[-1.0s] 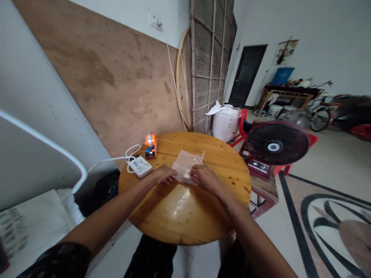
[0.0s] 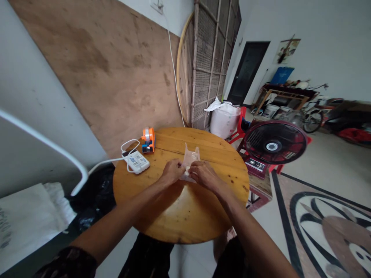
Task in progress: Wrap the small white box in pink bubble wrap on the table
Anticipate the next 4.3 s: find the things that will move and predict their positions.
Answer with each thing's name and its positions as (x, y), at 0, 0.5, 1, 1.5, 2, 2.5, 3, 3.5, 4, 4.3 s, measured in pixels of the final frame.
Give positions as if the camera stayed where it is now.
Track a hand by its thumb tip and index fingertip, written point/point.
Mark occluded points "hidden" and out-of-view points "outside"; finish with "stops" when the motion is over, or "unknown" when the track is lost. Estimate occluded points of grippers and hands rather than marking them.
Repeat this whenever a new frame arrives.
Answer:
left hand: (183, 168)/(184, 169) (182, 173)/(182, 177) (187, 173)/(187, 175) (187, 173)/(187, 173) (187, 173)/(187, 174) (187, 173)/(187, 174) (188, 173)/(187, 174) (188, 172)/(189, 173) (186, 169)/(187, 167) (190, 166)/(188, 168)
right hand: (190, 174)/(191, 176) (190, 174)/(190, 177) (190, 172)/(192, 177) (199, 165)/(198, 169) (204, 173)/(207, 173) (201, 171)/(204, 173) (194, 167)/(199, 157) (190, 167)/(196, 158) (190, 173)/(191, 157) (191, 175)/(193, 155)

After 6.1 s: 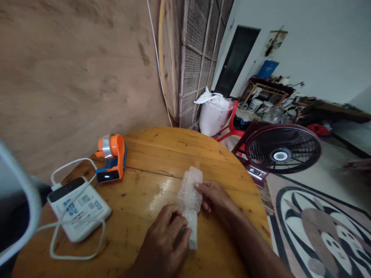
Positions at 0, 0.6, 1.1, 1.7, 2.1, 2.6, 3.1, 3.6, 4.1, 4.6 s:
pink bubble wrap sheet: (190, 202) (189, 201) (188, 201) (186, 212) (188, 228) (182, 238) (181, 242) (182, 234) (180, 234) (183, 243)
small white box with red logo: (190, 224) (190, 225) (191, 228) hidden hidden hidden hidden hidden (179, 246) (182, 255)
left hand: (183, 227)/(188, 229) (185, 228)/(188, 233) (185, 227)/(186, 233) (183, 225)/(186, 225) (181, 221)/(177, 198) (184, 233)/(178, 230) (162, 252)/(179, 238) (176, 241)/(183, 226) (179, 232)/(183, 226) (187, 252)/(191, 235)
right hand: (195, 183)/(197, 196) (192, 186)/(192, 183) (190, 187)/(190, 184) (185, 220)/(192, 216) (189, 235)/(188, 234) (186, 255)/(182, 233) (193, 249)/(182, 236) (189, 252)/(184, 228) (181, 260)/(181, 222) (190, 251)/(185, 225)

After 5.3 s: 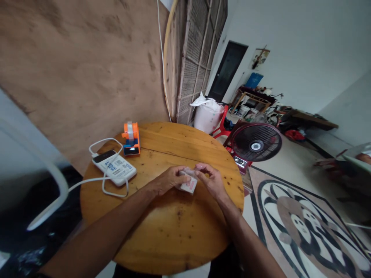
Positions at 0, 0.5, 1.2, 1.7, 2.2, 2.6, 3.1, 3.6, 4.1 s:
left hand: (193, 179)/(194, 175) (191, 179)/(194, 176) (191, 173)/(193, 175) (190, 173)/(192, 177) (188, 170)/(192, 173) (188, 170)/(191, 170) (188, 170)/(190, 171) (184, 178)/(190, 174) (184, 179)/(189, 178)
right hand: (196, 171)/(196, 167) (195, 170)/(193, 170) (193, 177)/(186, 175) (194, 182)/(185, 177) (195, 183)/(191, 169) (189, 188)/(191, 168) (191, 186)/(189, 171) (192, 189)/(192, 173) (192, 189)/(190, 177)

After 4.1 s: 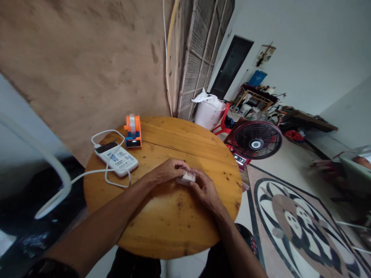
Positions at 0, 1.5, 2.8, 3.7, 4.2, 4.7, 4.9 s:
left hand: (185, 173)/(190, 172) (188, 179)/(190, 156) (174, 161)/(178, 157) stops
right hand: (192, 183)/(190, 171) (193, 182)/(202, 163) (209, 173)/(208, 166) (222, 182)/(217, 177) (226, 277)/(222, 277) unknown

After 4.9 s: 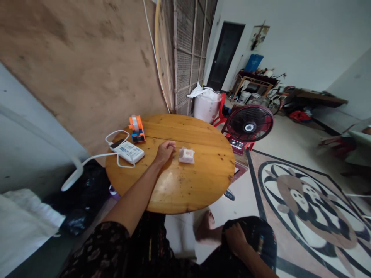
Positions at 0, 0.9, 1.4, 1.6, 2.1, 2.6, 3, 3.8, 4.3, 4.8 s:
left hand: (173, 147)/(175, 144) (174, 147)/(176, 143) (179, 151)/(181, 142) (184, 158)/(186, 142) (185, 158)/(186, 143) (186, 157)/(186, 143) (187, 157)/(187, 143) (186, 158)/(184, 143) (189, 158)/(186, 141) (190, 163)/(191, 144)
right hand: (230, 236)/(226, 237) (218, 242)/(216, 247) (201, 140)/(200, 142) (194, 140)/(193, 141) (193, 144)/(192, 145) (191, 154)/(189, 148) (190, 149)/(189, 151) (190, 152)/(189, 149) (194, 142)/(194, 144) (199, 136)/(199, 139)

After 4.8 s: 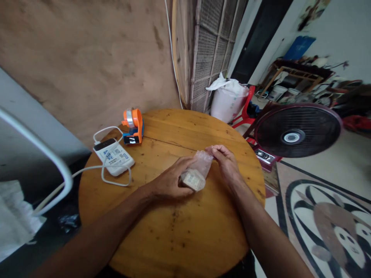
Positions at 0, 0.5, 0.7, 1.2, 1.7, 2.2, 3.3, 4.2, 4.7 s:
pink bubble wrap sheet: (197, 171) (196, 179) (194, 180) (199, 179) (201, 180) (200, 179) (200, 172) (197, 165) (193, 168)
small white box with red logo: (194, 181) (188, 193) (190, 189) stops
left hand: (192, 191)/(198, 161) (192, 189)/(192, 178) (188, 170)/(192, 166) (192, 181)/(202, 176) (196, 193)/(208, 180) (196, 192)/(205, 179) (189, 169)/(196, 166) (178, 162)/(182, 159) unknown
right hand: (212, 149)/(213, 152) (212, 147)/(212, 151) (212, 148)/(212, 150) (214, 145)/(212, 147) (211, 157)/(219, 168) (206, 157)/(213, 167) (220, 155)/(220, 164) (221, 153)/(221, 153) (220, 158)/(223, 147)

